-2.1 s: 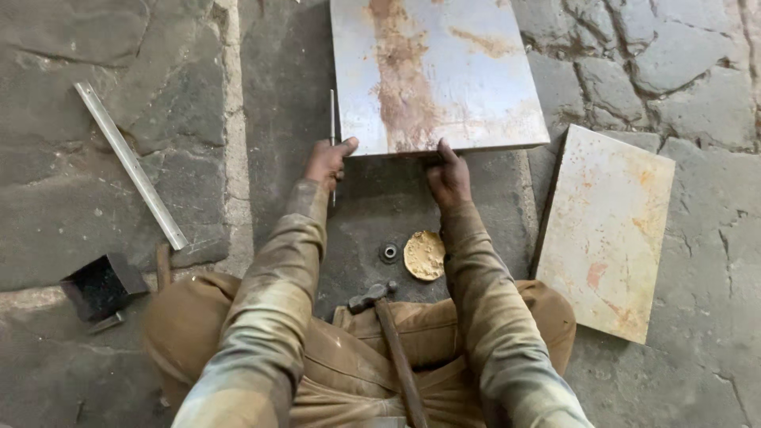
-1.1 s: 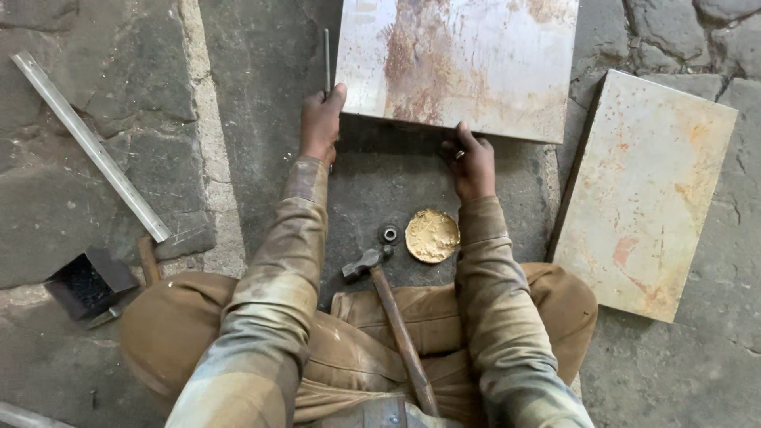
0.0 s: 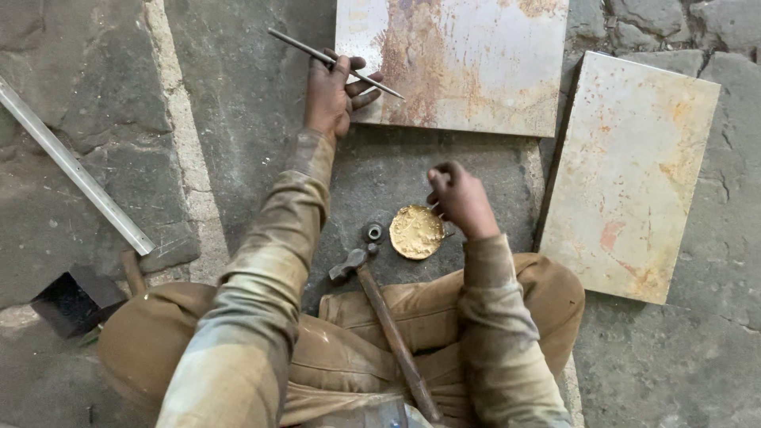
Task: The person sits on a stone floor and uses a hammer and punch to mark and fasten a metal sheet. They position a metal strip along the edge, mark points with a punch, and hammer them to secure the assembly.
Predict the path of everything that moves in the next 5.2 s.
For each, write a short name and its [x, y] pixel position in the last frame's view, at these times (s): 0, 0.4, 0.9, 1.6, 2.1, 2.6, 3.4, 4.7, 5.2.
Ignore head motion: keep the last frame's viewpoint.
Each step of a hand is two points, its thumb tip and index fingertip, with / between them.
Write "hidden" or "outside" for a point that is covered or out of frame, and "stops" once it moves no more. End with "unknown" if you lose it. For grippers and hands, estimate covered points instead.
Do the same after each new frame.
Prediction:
large rusty metal sheet with folded edges: [449, 50] [450, 51] [451, 53] [451, 21] [451, 21] [451, 21] [451, 21] outside [374, 208]
thin steel punch: [335, 64] [340, 66] [345, 58] [444, 39] [433, 60] [434, 66] [405, 59] [565, 267] [693, 413]
ball-peen hammer with wooden handle: [385, 323] [385, 323] [385, 323] [452, 287] [552, 136] [742, 84] [615, 333] [591, 393] [591, 393]
left hand: [341, 51]/[338, 55] [352, 59]/[344, 51] [355, 51]/[351, 48] [434, 60]/[437, 63] [436, 79]/[433, 70] [435, 84]/[435, 75] [414, 62]/[413, 60] outside [134, 118]/[133, 82]
right hand: [431, 175]/[438, 170] [457, 123]/[443, 127] [449, 136]/[437, 142] [444, 323]/[459, 280] [532, 211]/[582, 142] [521, 175]/[568, 83] [584, 357]/[631, 337] [581, 256]/[558, 225] [685, 397]/[660, 367]

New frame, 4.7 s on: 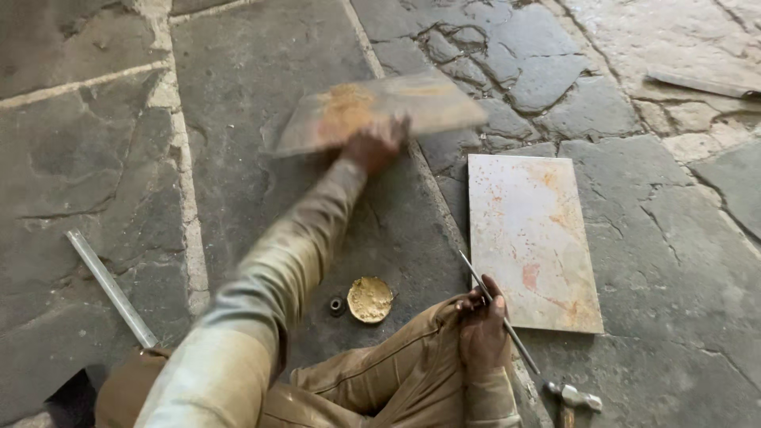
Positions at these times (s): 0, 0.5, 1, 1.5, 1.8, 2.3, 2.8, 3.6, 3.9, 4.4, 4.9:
large rusty metal sheet with folded edges: [380, 113] [317, 272] [313, 337] [311, 334] [320, 331] [317, 332] [327, 332] [326, 327] [327, 327] [330, 330] [336, 321]
thin steel punch: [499, 313] [601, 404] [542, 411] [541, 424] [489, 376] [500, 372] outside [372, 318] [392, 424] [404, 416] [317, 339]
left hand: [393, 128]/[404, 110] [159, 226]/[163, 209] [210, 306]/[212, 291] [209, 312]/[214, 293] [214, 309]/[213, 299] [215, 311]/[218, 294] [221, 307]/[228, 290] [228, 306]/[230, 282] [231, 303]/[237, 281] [232, 303]/[240, 279] [244, 281]/[259, 284]
right hand: [505, 299]/[485, 279] [586, 388]/[563, 367] [521, 393]/[505, 392] [512, 401]/[500, 399] [483, 353]/[478, 361] [479, 373]/[474, 374] [454, 426]/[452, 417] [351, 336]/[356, 347] [374, 423]/[372, 419] [388, 399]/[379, 399] [301, 342]/[293, 350]

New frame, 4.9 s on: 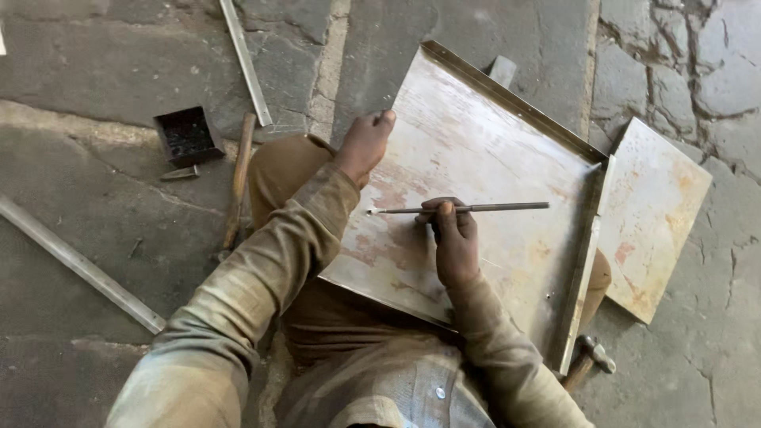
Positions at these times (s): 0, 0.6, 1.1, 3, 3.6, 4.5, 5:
large rusty metal sheet with folded edges: [473, 202] [470, 205] [473, 202] [462, 208] [699, 118] [508, 40] [519, 39]
thin steel punch: [461, 208] [463, 218] [394, 142] hidden hidden hidden hidden
ball-peen hammer with wooden handle: [581, 370] [581, 370] [581, 370] [581, 370] [586, 366] [592, 362] [543, 180]
left hand: [390, 116]/[395, 128] [400, 116]/[405, 134] [396, 113]/[402, 131] [385, 124]/[379, 118] unknown
right hand: [446, 203]/[427, 206] [443, 212]/[428, 214] [386, 170]/[389, 183] [588, 347]/[585, 345] [721, 266]/[691, 236] [557, 302]/[580, 307] [530, 218]/[559, 189]

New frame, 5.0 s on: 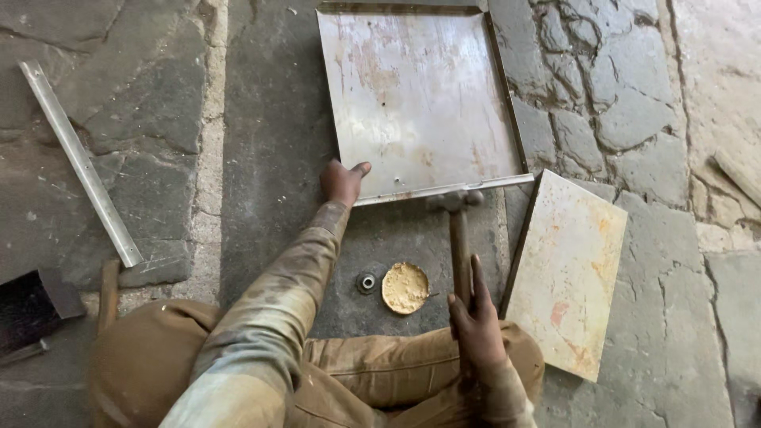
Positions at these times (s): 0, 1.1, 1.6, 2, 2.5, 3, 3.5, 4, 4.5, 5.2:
large rusty metal sheet with folded edges: [420, 100] [406, 128] [401, 134] [397, 133] [396, 133] [406, 137] [451, 138] [455, 133] [456, 130] [449, 131]
ball-peen hammer with wooden handle: [460, 267] [468, 247] [485, 253] [458, 228] [450, 211] [429, 219] [453, 234] [440, 231] [558, 201] [422, 244]
left hand: [369, 164]/[351, 167] [372, 189]/[349, 197] [370, 178]/[372, 177] [365, 202]/[355, 207] [369, 203]/[364, 207] [327, 132]/[311, 142] [369, 111]/[360, 123] [380, 122]/[377, 133] [380, 123]/[373, 133] [378, 119]/[367, 128]
right hand: [458, 302]/[482, 264] [448, 275]/[476, 240] [455, 283]/[489, 250] [447, 270]/[483, 231] [434, 250]/[459, 217] [419, 254]/[438, 221] [438, 267]/[462, 231] [434, 273]/[456, 235] [471, 267]/[492, 248] [415, 289]/[435, 254]

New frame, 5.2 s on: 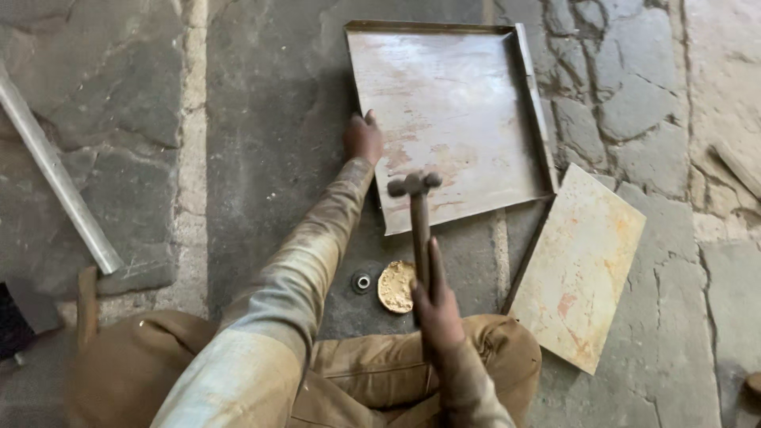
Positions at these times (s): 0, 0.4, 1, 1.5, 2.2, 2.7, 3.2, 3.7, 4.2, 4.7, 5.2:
large rusty metal sheet with folded edges: [447, 121] [443, 118] [380, 137] [364, 89] [356, 91] stops
ball-peen hammer with wooden handle: [420, 244] [347, 353] [366, 375] stops
long narrow metal strip: [53, 166] [53, 166] [53, 166] [53, 166] [53, 166] [53, 166] [53, 166] [49, 135] [335, 349] [322, 391] [283, 361]
left hand: [372, 108]/[361, 117] [449, 203]/[433, 194] [313, 153]/[320, 149] [312, 142]/[316, 144] [62, 274]/[44, 276] [97, 299]/[93, 289] [202, 247]/[234, 230] [114, 169]/[129, 159] [363, 329]/[404, 316] [388, 384]/[435, 378] [378, 372]/[433, 374]
right hand: [412, 288]/[433, 251] [348, 379]/[345, 346] [367, 152]/[397, 128] [350, 255]/[336, 218] [388, 305]/[387, 277] [284, 336]/[270, 302] [289, 268]/[287, 260] [399, 338]/[395, 331] [468, 387]/[463, 373] [451, 386]/[446, 380] [449, 394]/[440, 383]

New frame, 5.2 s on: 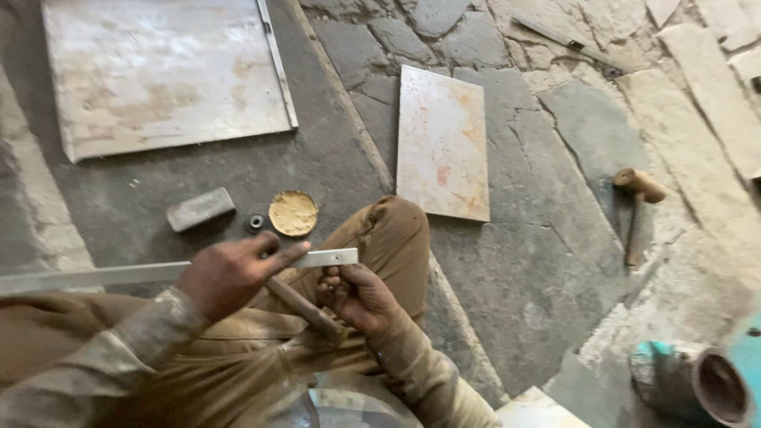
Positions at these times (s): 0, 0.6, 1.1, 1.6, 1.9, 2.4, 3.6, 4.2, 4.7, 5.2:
large rusty metal sheet with folded edges: [167, 65] [167, 65] [167, 65] [167, 65] [167, 65] [175, 72] [154, 113] [152, 111] [156, 114] [166, 114]
ball-peen hammer with wooden handle: [300, 306] [300, 306] [300, 306] [300, 306] [300, 306] [300, 306] [300, 306] [300, 306] [300, 306] [285, 291]
long narrow metal strip: [155, 273] [105, 219] [103, 250] [161, 195] [178, 179] [174, 182] hidden hidden hidden hidden
small rectangular steel block: [200, 210] [200, 210] [200, 210] [243, 174] [261, 156] [252, 159] hidden hidden hidden hidden
left hand: [270, 268]/[310, 245] [249, 200]/[265, 183] [209, 209]/[221, 198] [230, 196]/[252, 171] [252, 174]/[268, 152] [227, 148]/[233, 144] [213, 194]/[248, 180] [216, 194]/[248, 180] [258, 186]/[282, 163] [278, 184]/[290, 174]
right hand: [348, 267]/[340, 263] [285, 178]/[276, 185] [249, 214]/[234, 178] [265, 188]/[253, 159] [279, 178]/[273, 145] [275, 181]/[271, 148] [277, 165]/[276, 148] [275, 165]/[274, 151] [282, 165]/[279, 151] [301, 312]/[294, 287]

